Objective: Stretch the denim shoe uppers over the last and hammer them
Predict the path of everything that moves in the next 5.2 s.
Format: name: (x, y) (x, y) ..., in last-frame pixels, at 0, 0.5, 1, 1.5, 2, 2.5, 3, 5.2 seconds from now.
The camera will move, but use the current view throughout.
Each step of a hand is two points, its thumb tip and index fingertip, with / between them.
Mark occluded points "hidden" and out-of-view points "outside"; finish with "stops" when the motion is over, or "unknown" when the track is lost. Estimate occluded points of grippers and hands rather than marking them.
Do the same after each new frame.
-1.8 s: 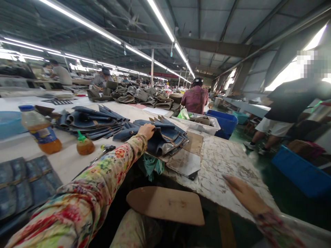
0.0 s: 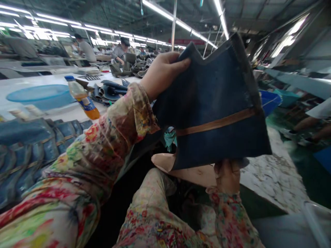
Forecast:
blue denim shoe upper with tan strips: (215, 110) (187, 116) (189, 159) (189, 175) (187, 178) (187, 172) stops
small white-gray pressing tool: (242, 163) (262, 114) (229, 143) (236, 158) (227, 198) (223, 202) (222, 202) (197, 173)
left hand: (189, 61)/(190, 69) (135, 114)/(137, 110) (153, 158)/(155, 154) (158, 166)/(160, 154) (158, 163)/(160, 154) (202, 179)/(208, 172) (200, 181)/(206, 174) unknown
right hand: (228, 156)/(225, 156) (238, 121)/(245, 130) (223, 148)/(227, 150) (226, 162)/(224, 158) (223, 198)/(220, 188) (222, 203)/(218, 189) (223, 204)/(218, 188) (200, 178)/(196, 169)

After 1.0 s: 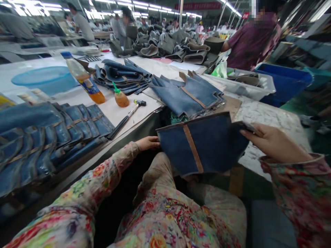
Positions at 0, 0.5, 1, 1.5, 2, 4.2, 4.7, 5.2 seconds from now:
blue denim shoe upper with tan strips: (199, 145) (198, 160) (196, 163) (195, 157) stops
small white-gray pressing tool: (248, 128) (252, 145) (236, 183) (231, 186) (231, 186) (207, 158) stops
left hand: (161, 143)/(163, 139) (167, 151)/(167, 139) (166, 148)/(167, 139) (212, 164)/(219, 157) (209, 166)/(215, 160) unknown
right hand: (240, 134)/(243, 136) (241, 148)/(237, 145) (232, 182)/(229, 173) (231, 187)/(227, 174) (231, 188)/(227, 173) (209, 164)/(205, 155) (210, 164)/(206, 155) (210, 164)/(207, 156)

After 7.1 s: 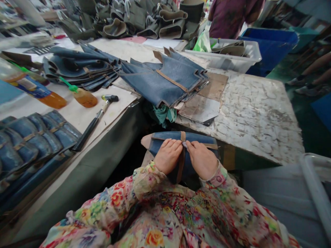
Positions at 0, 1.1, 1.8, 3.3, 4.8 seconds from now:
black-handled hammer: (96, 119) (96, 119) (96, 119) (96, 119) (137, 133)
small white-gray pressing tool: (185, 145) (188, 146) (213, 152) (156, 142) (197, 154)
left hand: (180, 152)/(183, 147) (182, 151)/(186, 148) (178, 153)/(185, 147) (149, 148)/(153, 141) (130, 145)/(132, 145)
right hand: (190, 149)/(187, 142) (193, 152)/(189, 145) (215, 158)/(209, 150) (160, 146)/(154, 143) (202, 162)/(196, 153)

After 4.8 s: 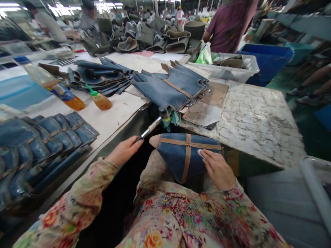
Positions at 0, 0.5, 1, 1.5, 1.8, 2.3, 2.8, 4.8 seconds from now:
black-handled hammer: (146, 132) (166, 153) (169, 148) (166, 157) (168, 159) (169, 155) (116, 114) (111, 120)
small white-gray pressing tool: (201, 153) (202, 154) (202, 153) (201, 153) (202, 153) (220, 151) (225, 147) hidden
left hand: (142, 142)/(142, 143) (162, 159)/(163, 157) (161, 160)/(163, 155) (160, 163)/(162, 159) (162, 165)/(164, 160) (161, 161)/(163, 156) (116, 122)/(113, 119) (153, 107)/(151, 98)
right hand: (205, 160)/(200, 152) (206, 161)/(200, 152) (206, 161)/(200, 152) (206, 161)/(201, 153) (206, 161)/(201, 152) (216, 155)/(217, 145) (221, 147)/(222, 142) unknown

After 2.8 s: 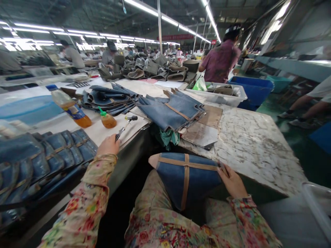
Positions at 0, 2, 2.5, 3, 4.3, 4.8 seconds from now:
blue denim shoe upper with tan strips: (173, 110) (173, 110) (173, 110) (173, 110) (182, 102) (185, 109)
black-handled hammer: (120, 132) (112, 140) stops
left hand: (119, 141)/(117, 137) (155, 128)/(154, 120) (159, 121)/(163, 116) (159, 120)/(165, 115) (179, 85)/(180, 88) (186, 93)/(185, 95)

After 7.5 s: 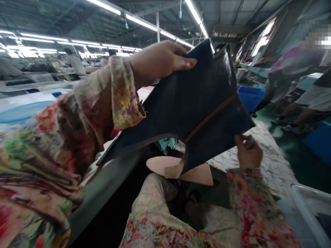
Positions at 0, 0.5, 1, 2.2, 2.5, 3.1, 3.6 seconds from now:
blue denim shoe upper with tan strips: (194, 114) (174, 122) (185, 167) (181, 173) (181, 172) stops
small white-gray pressing tool: (249, 142) (228, 117) (209, 149) (217, 193) (217, 192) (216, 193) (219, 174)
left hand: (195, 64)/(190, 71) (126, 128)/(126, 124) (155, 177)/(155, 175) (190, 180)/(194, 169) (190, 174)/(193, 170) (210, 181)/(210, 172) (211, 181)/(211, 172)
right hand: (236, 136)/(240, 136) (216, 116)/(215, 112) (210, 149)/(208, 151) (215, 191)/(212, 179) (215, 191)/(211, 179) (217, 194)/(211, 179) (219, 177)/(221, 169)

